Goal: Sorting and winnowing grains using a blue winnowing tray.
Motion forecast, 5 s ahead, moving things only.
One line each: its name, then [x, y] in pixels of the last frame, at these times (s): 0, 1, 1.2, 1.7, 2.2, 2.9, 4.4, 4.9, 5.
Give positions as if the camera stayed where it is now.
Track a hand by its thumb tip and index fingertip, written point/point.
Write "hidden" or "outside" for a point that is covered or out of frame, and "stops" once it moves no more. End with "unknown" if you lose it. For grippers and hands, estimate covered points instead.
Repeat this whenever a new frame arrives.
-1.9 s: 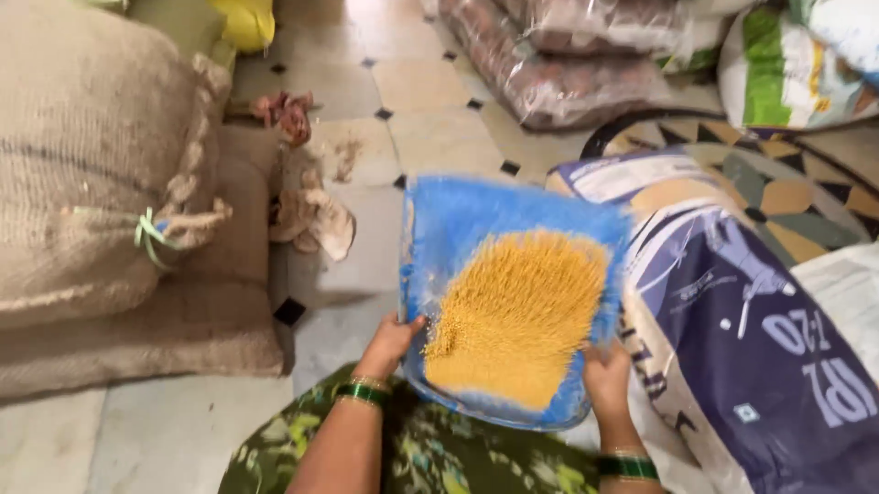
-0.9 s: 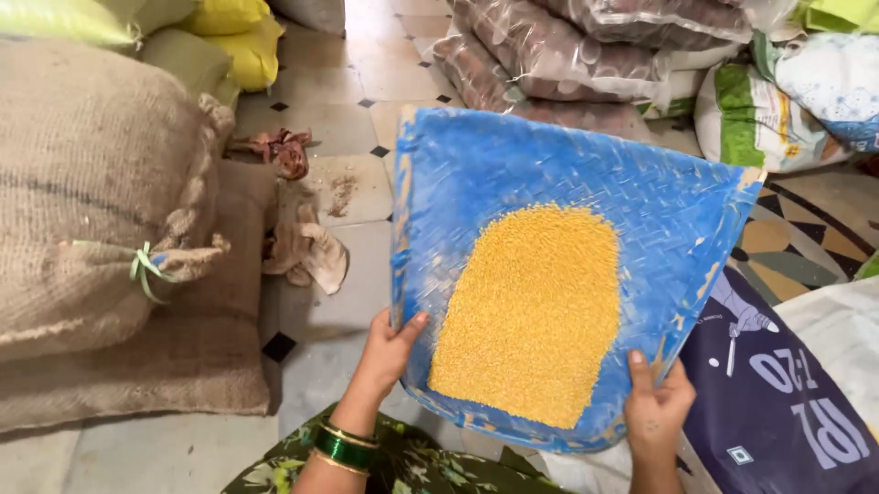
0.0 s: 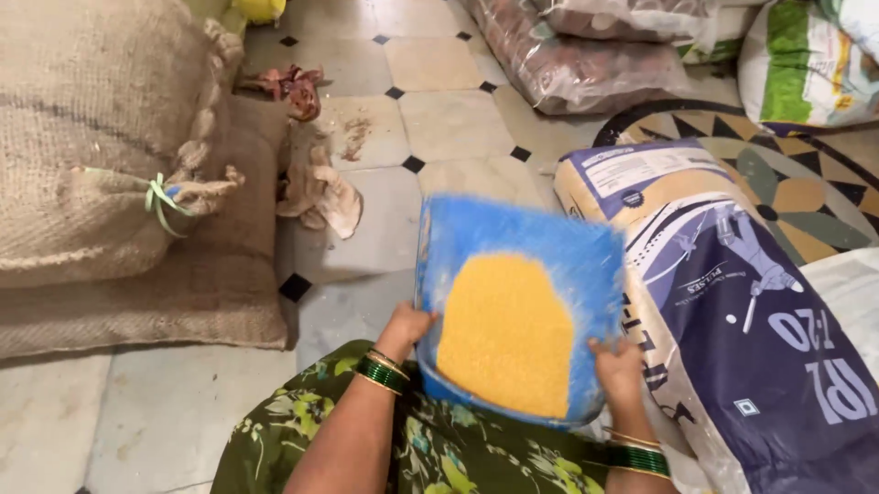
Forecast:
blue winnowing tray: [519, 307] [505, 319] [523, 289] [509, 294] [501, 328] [525, 282] [507, 329] [518, 315] [510, 341]
pile of yellow lentils: [505, 336] [504, 348] [505, 329] [497, 330] [493, 359] [511, 323] [510, 354] [530, 337] [508, 373]
left hand: [438, 311]/[435, 309] [428, 328]/[427, 326] [430, 310]/[420, 311] [429, 312]/[425, 313] [429, 334]/[425, 336] [434, 300]/[427, 302] [432, 330]/[426, 331] [430, 329]/[428, 326] [437, 344]/[434, 345]
right hand: [592, 343]/[597, 342] [576, 349]/[575, 349] [601, 342]/[604, 344] [585, 328]/[585, 327] [575, 354]/[579, 356] [604, 328]/[606, 326] [589, 349]/[590, 346] [608, 370]/[605, 359] [592, 364]/[593, 360]

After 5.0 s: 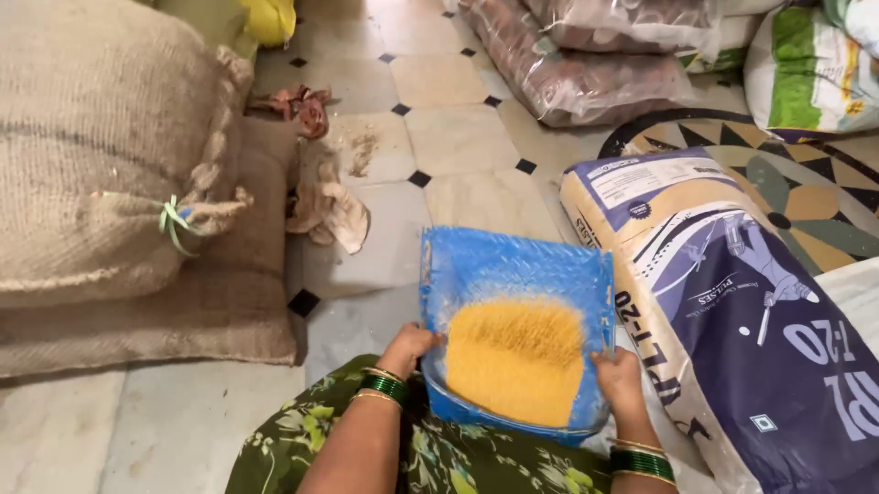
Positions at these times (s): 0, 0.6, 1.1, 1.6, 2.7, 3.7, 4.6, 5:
blue winnowing tray: [516, 329] [516, 313] [523, 317] [521, 290] [529, 304] [557, 272] [523, 295] [520, 298]
pile of yellow lentils: [514, 361] [510, 341] [523, 339] [527, 307] [546, 349] [534, 318] [510, 319] [526, 311]
left hand: [443, 332]/[440, 333] [445, 319]/[445, 319] [444, 322]/[442, 318] [434, 305]/[432, 303] [451, 319]/[452, 319] [436, 318]/[428, 291] [441, 314]/[439, 310] [434, 311]/[430, 305]
right hand: [599, 352]/[601, 348] [595, 337]/[598, 340] [599, 346]/[603, 345] [603, 342]/[606, 337] [604, 349]/[606, 342] [649, 345]/[647, 334] [600, 326]/[602, 328] [596, 338]/[596, 331]

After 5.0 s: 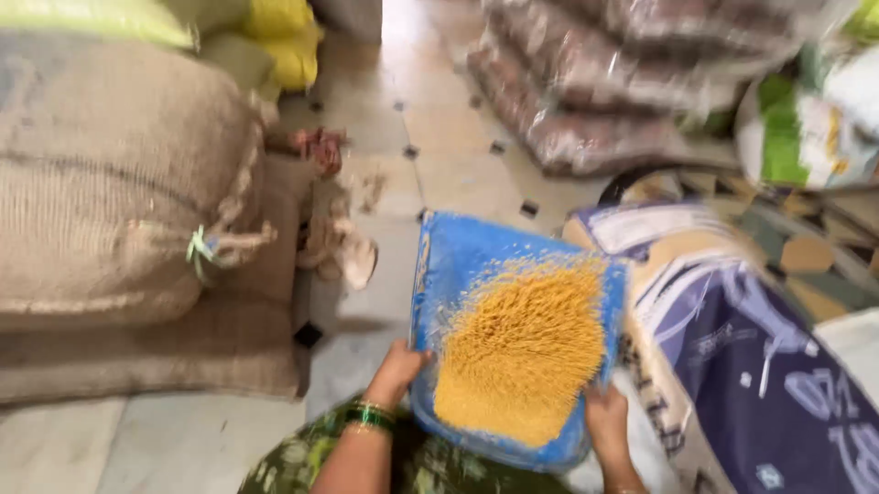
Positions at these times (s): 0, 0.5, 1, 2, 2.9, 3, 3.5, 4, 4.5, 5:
blue winnowing tray: [514, 339] [525, 339] [568, 291] [557, 323] [540, 456] [542, 452] [554, 430] [555, 432] [551, 427] [547, 429]
pile of yellow lentils: [519, 353] [521, 363] [544, 326] [527, 364] outside outside outside [526, 482] [525, 468] [520, 465]
left hand: [428, 348]/[424, 342] [426, 358]/[422, 346] [441, 329]/[442, 319] [440, 358]/[438, 347] outside/[436, 452] outside/[428, 460] outside/[439, 449] outside/[438, 455] outside/[437, 454] outside/[432, 446]
right hand: [589, 383]/[588, 377] [597, 401]/[599, 396] [641, 378]/[639, 378] [638, 396]/[639, 390] outside outside outside/[588, 493] [546, 398]/[498, 378] [607, 482]/[597, 481] [575, 395]/[562, 389]

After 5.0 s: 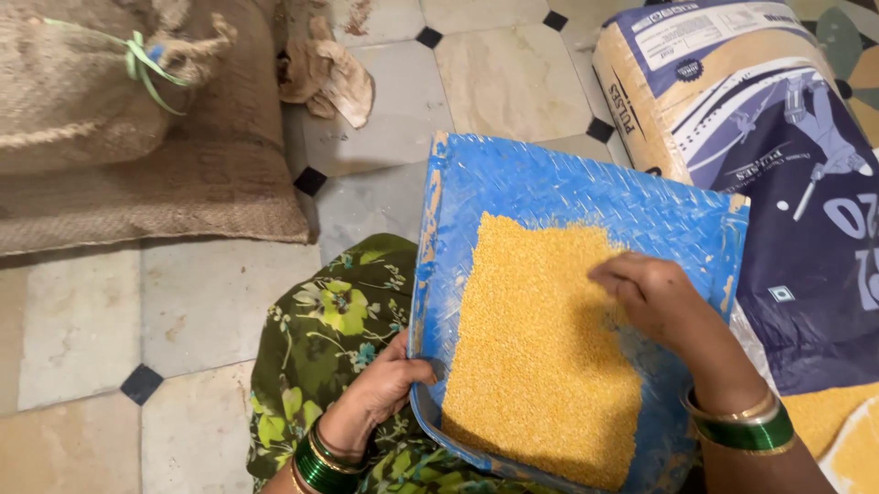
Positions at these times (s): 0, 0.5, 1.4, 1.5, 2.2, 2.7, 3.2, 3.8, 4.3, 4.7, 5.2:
pile of yellow lentils: [540, 351] [547, 351] [537, 350] [536, 346] [535, 346] [542, 336] stops
left hand: [430, 378]/[445, 329] [437, 384]/[450, 334] [434, 382]/[448, 334] [435, 382]/[448, 330] [433, 381]/[449, 330] [439, 379]/[454, 330] [442, 384]/[461, 333] [439, 380]/[457, 333] [439, 382]/[456, 332] [442, 384]/[463, 330] [449, 383]/[464, 327]
right hand: [610, 280]/[594, 273] [555, 331]/[503, 320] [526, 308]/[478, 279] [569, 262]/[538, 227] [588, 292]/[538, 246] [601, 374]/[588, 369] [508, 282]/[507, 266] [566, 247]/[542, 260] [562, 263]/[542, 262] [547, 292]/[540, 287] [553, 147]/[554, 103]

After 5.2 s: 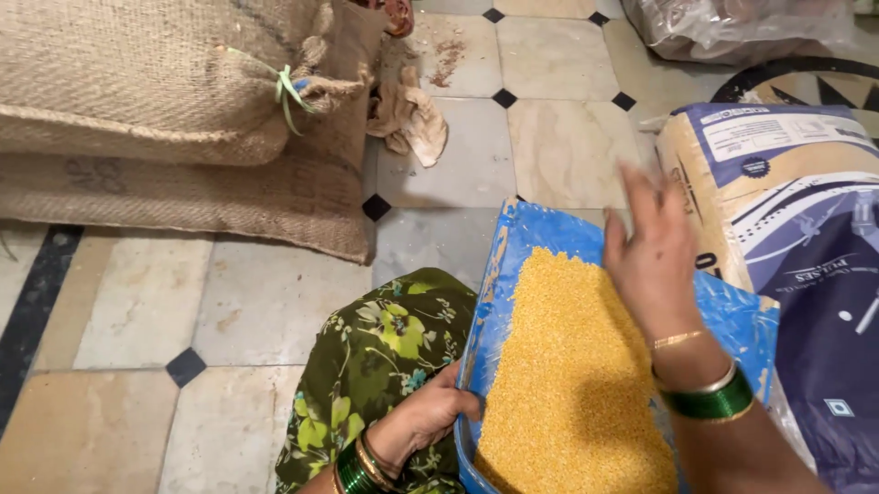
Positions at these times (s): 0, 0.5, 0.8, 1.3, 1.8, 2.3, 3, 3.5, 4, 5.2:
left hand: [477, 414]/[497, 363] [470, 407]/[491, 367] [472, 408]/[495, 362] [467, 407]/[471, 332] [467, 406]/[475, 323] [464, 407]/[472, 323] [465, 403]/[475, 319] [466, 405]/[475, 319] [466, 405]/[472, 322] [466, 397]/[476, 311]
right hand: [617, 206]/[624, 169] [574, 428]/[548, 401] [570, 439]/[510, 403] [665, 413]/[651, 409] [639, 339]/[595, 312] [667, 362]/[659, 377] [629, 398]/[621, 395] [579, 402]/[554, 393] [643, 325]/[604, 274] [630, 422]/[602, 415]

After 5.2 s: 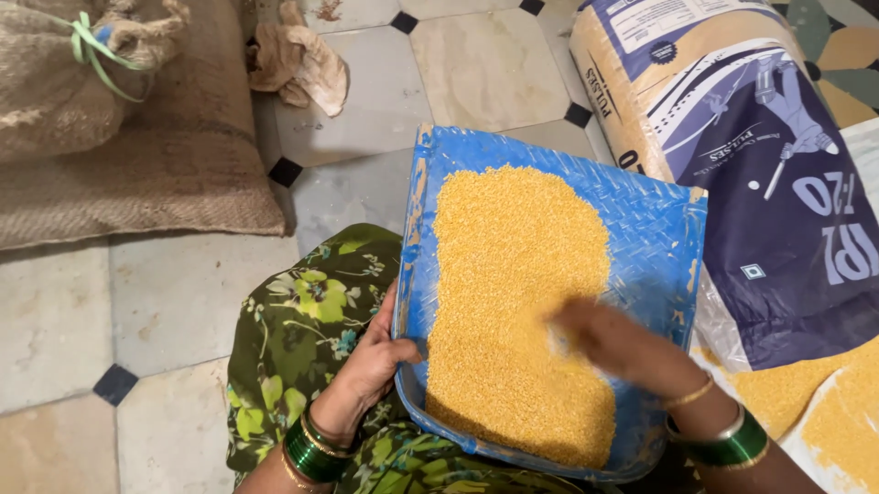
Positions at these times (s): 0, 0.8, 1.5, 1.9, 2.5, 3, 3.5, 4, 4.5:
right hand: [580, 347]/[554, 346] [601, 279]/[584, 263] [558, 343]/[524, 331] [526, 311]/[487, 290] [503, 285]/[459, 261] [513, 387]/[479, 381] [509, 434]/[499, 431] [571, 388]/[536, 369] [547, 347]/[511, 328]

